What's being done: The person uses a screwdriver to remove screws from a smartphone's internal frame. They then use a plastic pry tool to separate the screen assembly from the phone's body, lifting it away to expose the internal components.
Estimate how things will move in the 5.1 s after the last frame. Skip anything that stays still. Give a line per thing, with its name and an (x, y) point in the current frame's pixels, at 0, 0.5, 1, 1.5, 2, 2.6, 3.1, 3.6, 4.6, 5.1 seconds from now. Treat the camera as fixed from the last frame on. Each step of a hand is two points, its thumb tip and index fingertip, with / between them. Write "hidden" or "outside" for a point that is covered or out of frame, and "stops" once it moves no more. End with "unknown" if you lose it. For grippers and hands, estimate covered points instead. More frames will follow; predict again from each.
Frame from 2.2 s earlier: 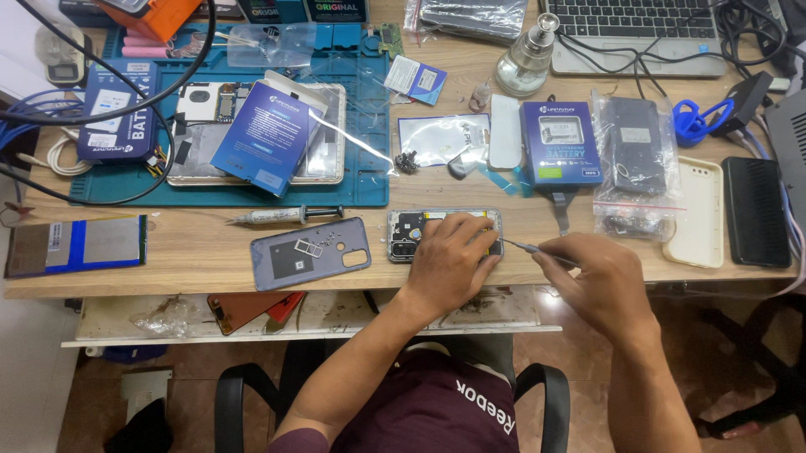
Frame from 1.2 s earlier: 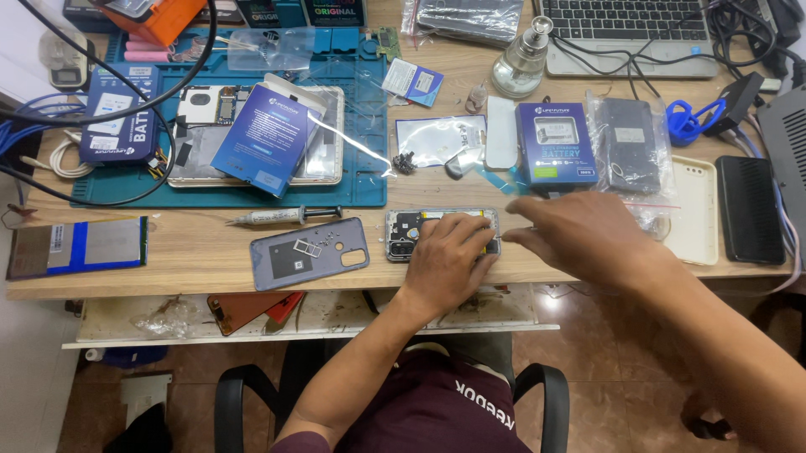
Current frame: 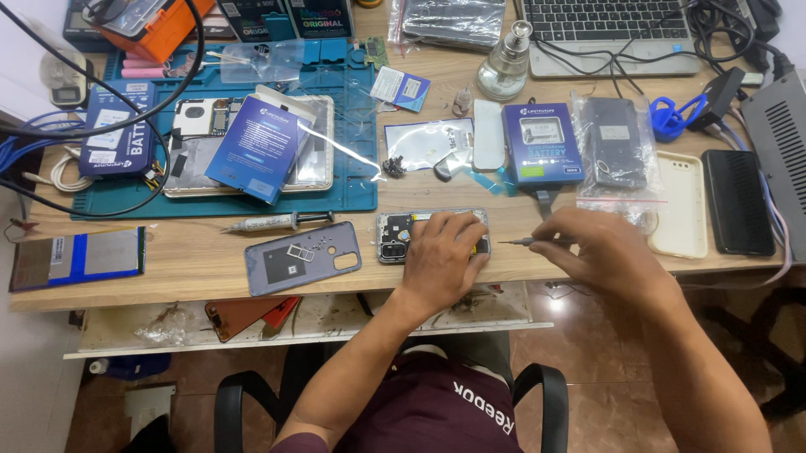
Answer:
silver screwdriver with red cap: (545, 243) (543, 253) (540, 250) (527, 251) (521, 247) (520, 250) (519, 252) (513, 252) hidden hidden
right hand: (536, 255)/(540, 250) (538, 263)/(534, 258) (533, 261)/(531, 259) (522, 258)/(525, 259) (514, 256)/(514, 259) (511, 248)/(512, 245) (519, 257)/(524, 261) (516, 258)/(524, 265) (500, 248)/(486, 234) (501, 255)/(488, 234)

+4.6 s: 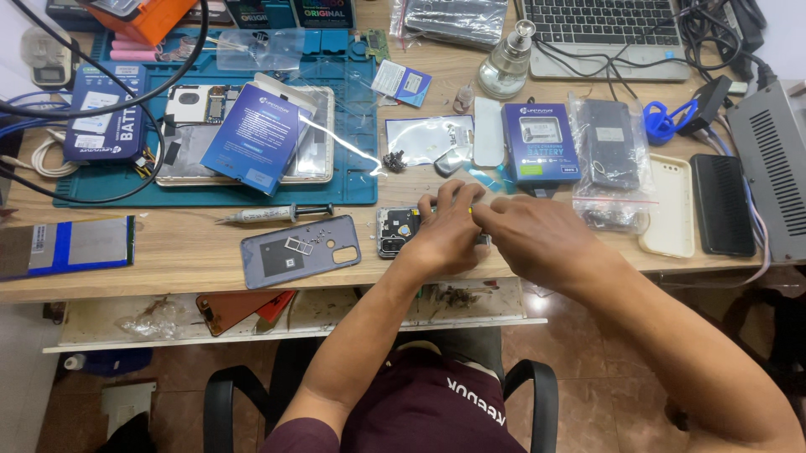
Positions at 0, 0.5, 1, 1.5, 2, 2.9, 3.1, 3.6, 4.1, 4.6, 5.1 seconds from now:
silver screwdriver with red cap: hidden hidden (513, 243) (541, 251) (543, 257) (522, 232) (519, 230) (518, 231) (519, 232) (499, 213) (498, 185)
left hand: (489, 259)/(481, 239) (486, 259)/(485, 242) (486, 257)/(484, 237) (487, 254)/(486, 244) (456, 259)/(479, 244) (316, 258)/(310, 232) (326, 246)/(327, 226) (337, 217)/(311, 197) (332, 218)/(322, 197) (455, 301)/(452, 298) (451, 307)/(452, 303)
right hand: (503, 241)/(489, 228) (504, 248)/(491, 227) (509, 246)/(511, 240) (536, 261)/(535, 251) (542, 265)/(546, 262) (532, 236)/(536, 232) (529, 235)/(534, 231) (524, 236)/(530, 231) (522, 238)/(527, 233) (505, 227)/(509, 219) (450, 250)/(455, 212)

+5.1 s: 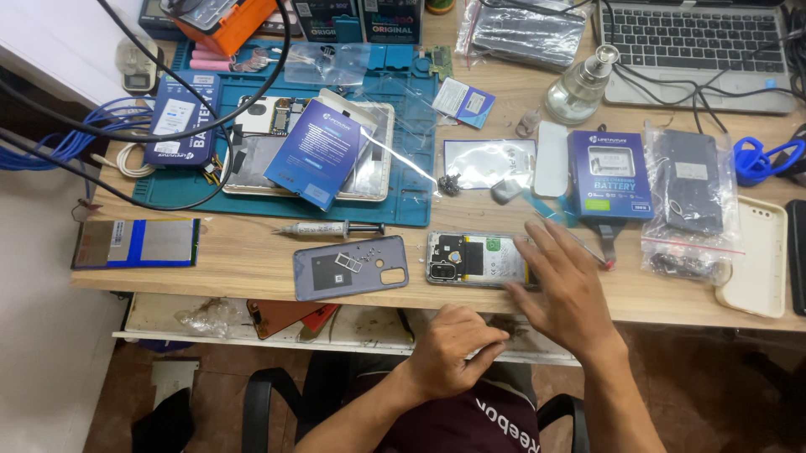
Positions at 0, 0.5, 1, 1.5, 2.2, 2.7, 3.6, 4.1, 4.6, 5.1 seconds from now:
smartphone without back cover: (485, 260) (483, 262) (496, 245) (478, 235) (478, 237) (481, 239) (495, 250) (480, 241) stops
silver screwdriver with red cap: (579, 239) (579, 239) (579, 239) (579, 239) (579, 239) (579, 239) (561, 240) (526, 211) stops
left hand: (506, 350)/(508, 346) (470, 346)/(469, 315) (499, 289)/(488, 238) (459, 227)/(480, 209) (457, 231)/(477, 208) (481, 240)/(484, 216) (490, 257)/(497, 225) (476, 243)/(474, 212) (472, 242)/(470, 214) (475, 246)/(477, 214)
right hand: (508, 287)/(518, 248) (502, 299)/(507, 240) (511, 287)/(552, 233) (501, 270)/(504, 244) (495, 275)/(503, 248) (512, 268)/(509, 251) (564, 163)/(557, 177) (549, 252)/(545, 255) (533, 286)/(522, 272) (512, 221)/(512, 218)

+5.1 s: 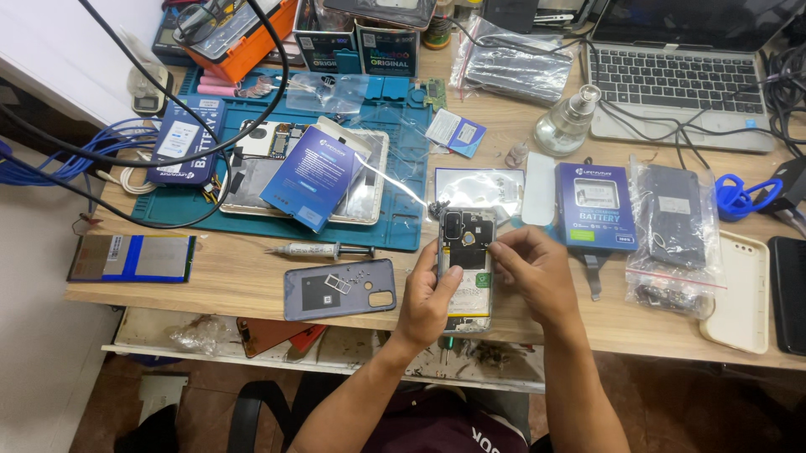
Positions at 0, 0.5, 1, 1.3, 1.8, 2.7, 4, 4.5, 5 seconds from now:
smartphone without back cover: (467, 271) (463, 267) (462, 264) (440, 262) (439, 265) (441, 268) (444, 269) (435, 274) (439, 278)
white plastic pry card: (539, 189) (539, 189) (539, 189) (539, 189) (539, 189) (554, 226) (563, 271) (505, 281) (547, 268)
left hand: (459, 275)/(462, 243) (446, 269)/(454, 243) (427, 264)/(451, 238) (426, 254)/(424, 237) (446, 272)/(437, 243) (443, 272)/(438, 243) (447, 274)/(441, 245) (432, 274)/(446, 252) (436, 276)/(454, 262)
right hand: (497, 251)/(498, 248) (515, 267)/(502, 262) (503, 297)/(500, 275) (496, 307)/(487, 298) (532, 212)/(548, 200) (574, 245)/(581, 217) (546, 280)/(561, 250) (473, 337)/(521, 265) (548, 273)/(555, 250)

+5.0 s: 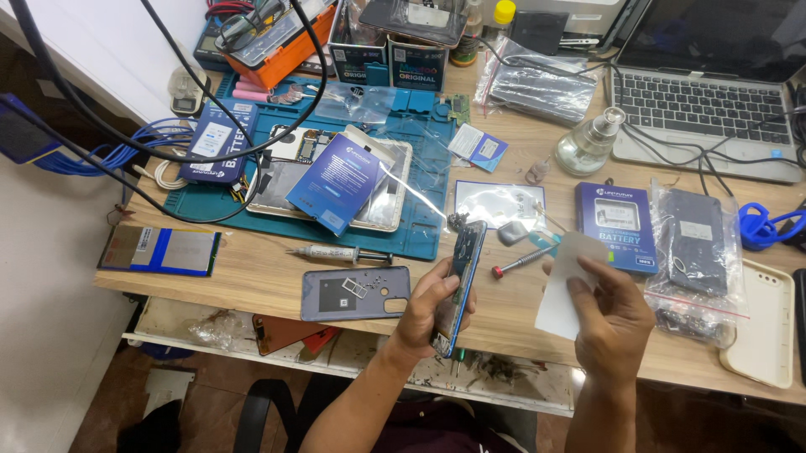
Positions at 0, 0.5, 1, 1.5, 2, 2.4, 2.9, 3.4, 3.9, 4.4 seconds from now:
smartphone without back cover: (460, 288) (485, 314) (465, 260) (462, 255) (453, 263) (453, 267) (459, 258) (459, 239) stops
white plastic pry card: (569, 284) (561, 257) (532, 332) (550, 312) (530, 312) (524, 313) (531, 309) (512, 334) (495, 358) (496, 345)
left hand: (457, 286)/(475, 273) (463, 290)/(495, 271) (477, 264)/(460, 249) (480, 256)/(460, 239) (480, 278)/(452, 253) (468, 276)/(448, 247) (404, 267)/(432, 229) (408, 241)/(444, 204) stops
right hand: (570, 289)/(578, 267) (524, 282)/(530, 281) (492, 315)/(492, 309) (534, 304)/(536, 310) (515, 312)/(509, 308) (513, 312)/(508, 315) (519, 308)/(516, 306) (489, 371)/(464, 342) (487, 356)/(475, 339) (481, 347)/(482, 312)

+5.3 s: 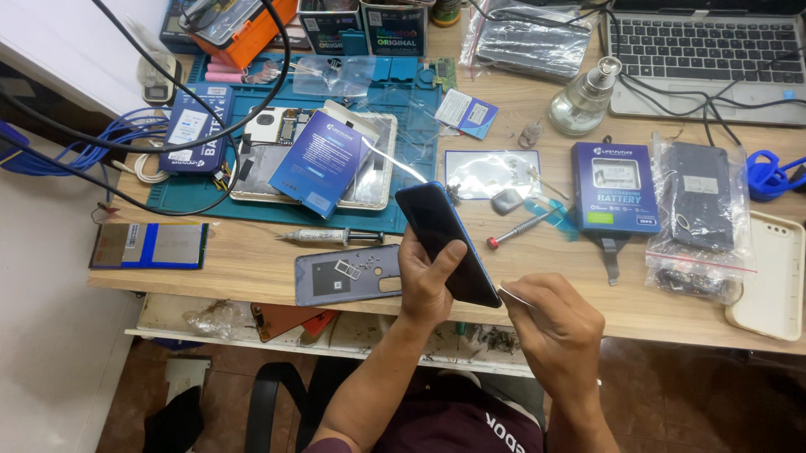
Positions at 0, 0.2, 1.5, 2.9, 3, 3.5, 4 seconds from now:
smartphone without back cover: (448, 245) (446, 246) (438, 255) (449, 257) (451, 257) (450, 260) (444, 262)
left hand: (463, 251)/(448, 219) (463, 253)/(443, 222) (466, 266)/(439, 240) (477, 268)/(452, 242) (478, 268)/(452, 241) (478, 272)/(453, 243) (472, 273)/(448, 256)

